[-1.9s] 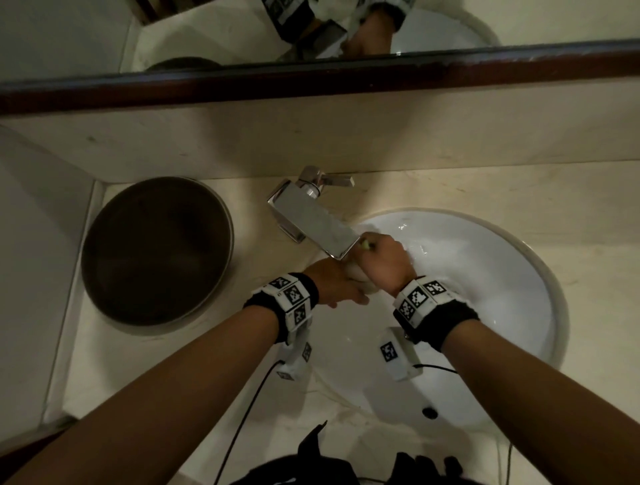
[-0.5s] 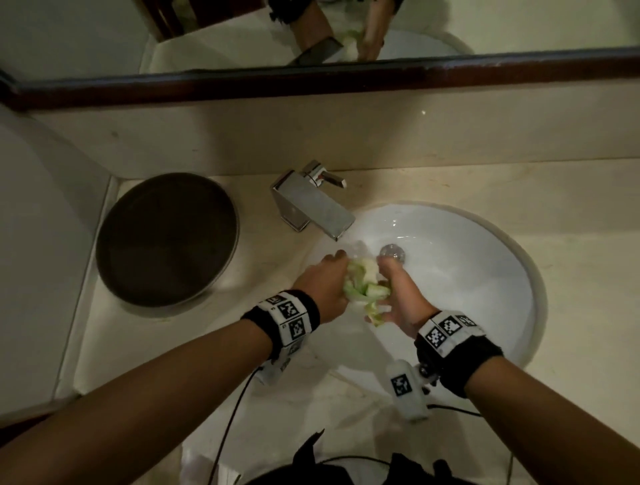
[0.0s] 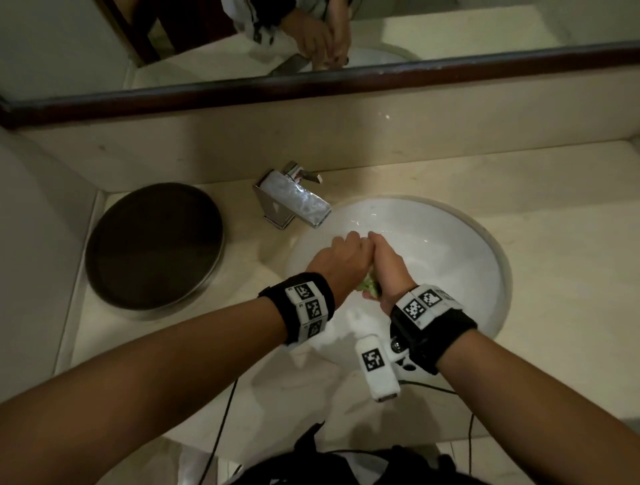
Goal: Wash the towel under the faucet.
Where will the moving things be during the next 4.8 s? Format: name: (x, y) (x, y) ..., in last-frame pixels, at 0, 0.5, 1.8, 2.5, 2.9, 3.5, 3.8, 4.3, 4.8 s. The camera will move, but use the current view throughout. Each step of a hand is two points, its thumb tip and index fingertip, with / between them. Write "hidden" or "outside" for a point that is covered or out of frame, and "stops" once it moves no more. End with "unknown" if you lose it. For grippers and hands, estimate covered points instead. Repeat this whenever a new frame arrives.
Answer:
pale towel with green trim: (370, 283) (375, 223) (373, 250) (370, 252) (375, 216) (376, 207) (369, 250) (373, 279) (366, 247)
left hand: (342, 273)/(357, 250) (377, 241)/(375, 240) (362, 266)/(369, 243) (347, 251)/(361, 222) (373, 237)/(367, 232) (390, 251)/(381, 239) (378, 283)/(377, 266) (345, 274)/(360, 254) (373, 265)/(364, 259)
right hand: (368, 236)/(352, 251) (381, 206)/(383, 229) (381, 213)/(357, 238) (365, 213)/(356, 228) (364, 196)/(362, 209) (374, 189)/(380, 206) (375, 221)/(371, 231) (368, 246)/(358, 267) (373, 231)/(376, 246)

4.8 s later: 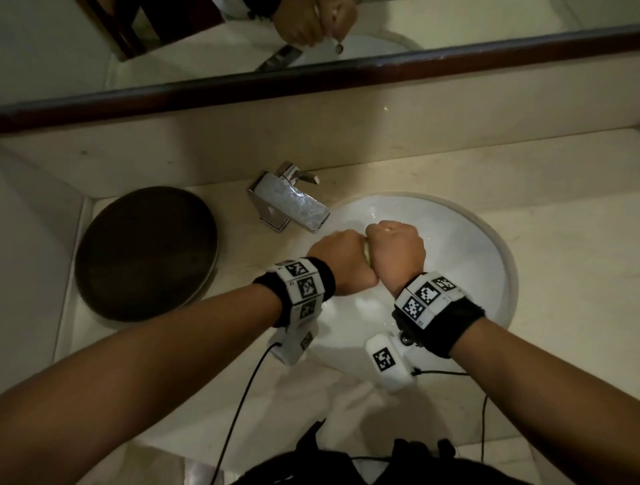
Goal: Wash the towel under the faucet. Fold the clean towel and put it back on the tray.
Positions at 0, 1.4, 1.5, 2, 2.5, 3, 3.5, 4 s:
pale towel with green trim: (368, 252) (369, 269) (373, 269) (378, 302) (220, 410) (174, 371) (157, 380) (192, 396)
left hand: (375, 270)/(367, 264) (357, 282)/(360, 241) (359, 271)/(369, 240) (348, 290)/(352, 273) (229, 335)/(220, 366) (132, 397)/(123, 391) (78, 365)/(87, 362) (157, 447)/(167, 442)
right hand: (375, 234)/(378, 252) (379, 272)/(369, 251) (390, 262)/(373, 252) (414, 271)/(392, 264) (249, 389)/(231, 302) (208, 327)/(215, 354) (193, 299)/(234, 313) (250, 391)/(272, 407)

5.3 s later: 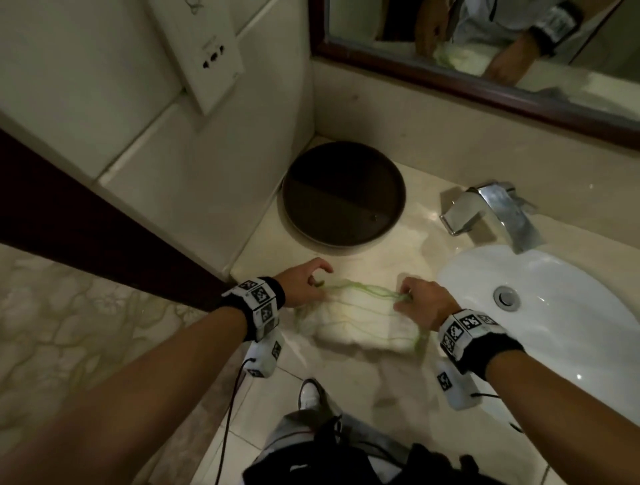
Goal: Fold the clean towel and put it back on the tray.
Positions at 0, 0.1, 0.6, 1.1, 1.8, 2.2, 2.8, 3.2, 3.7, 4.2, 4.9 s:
pale towel with green trim: (360, 317) (361, 318) (364, 316) (362, 313) (363, 310) (360, 310) (367, 299) (360, 301) (354, 300) (349, 299) (359, 303)
left hand: (328, 295)/(329, 279) (324, 296)/(331, 287) (323, 281)/(312, 276) (325, 273)/(325, 266) (330, 282)/(328, 269) (313, 271)/(311, 271) (331, 270)/(336, 257) (346, 310)/(347, 275) (331, 293)/(330, 270) (321, 304)/(301, 291) (322, 300)/(319, 287)
right hand: (396, 304)/(402, 297) (396, 306)/(403, 300) (403, 307)/(415, 305) (404, 311)/(412, 305) (401, 299)/(396, 291) (406, 303)/(406, 299) (406, 298)/(405, 283) (374, 321)/(374, 308) (372, 321)/(370, 292) (356, 332)/(351, 299) (375, 348)/(376, 313)

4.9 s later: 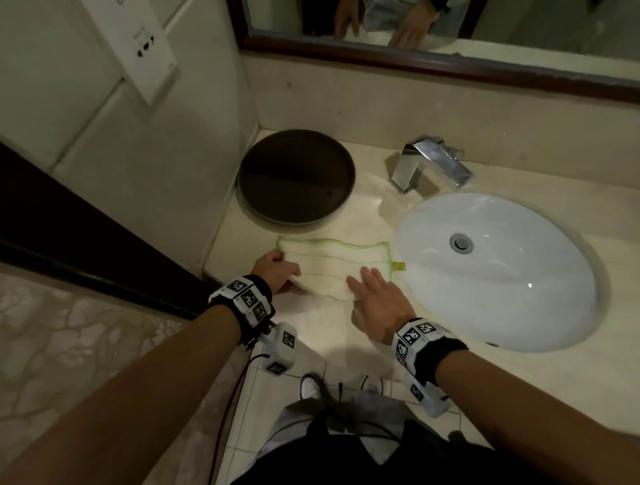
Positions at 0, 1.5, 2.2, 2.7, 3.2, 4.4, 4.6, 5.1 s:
pale towel with green trim: (333, 267) (365, 266) (365, 268) (374, 267) (379, 250) (297, 175) (304, 162) (290, 163)
left hand: (299, 272)/(293, 261) (369, 289)/(355, 263) (356, 274)/(334, 254) (366, 276)/(355, 272) (369, 267)/(372, 252) (280, 174)/(281, 166) (291, 160)/(292, 151) (274, 163)/(272, 157)
right hand: (357, 304)/(351, 273) (370, 287)/(370, 258) (384, 285)/(372, 261) (389, 289)/(374, 265) (388, 258)/(383, 222) (305, 161)/(304, 151) (311, 147)/(308, 137) (301, 151)/(301, 132)

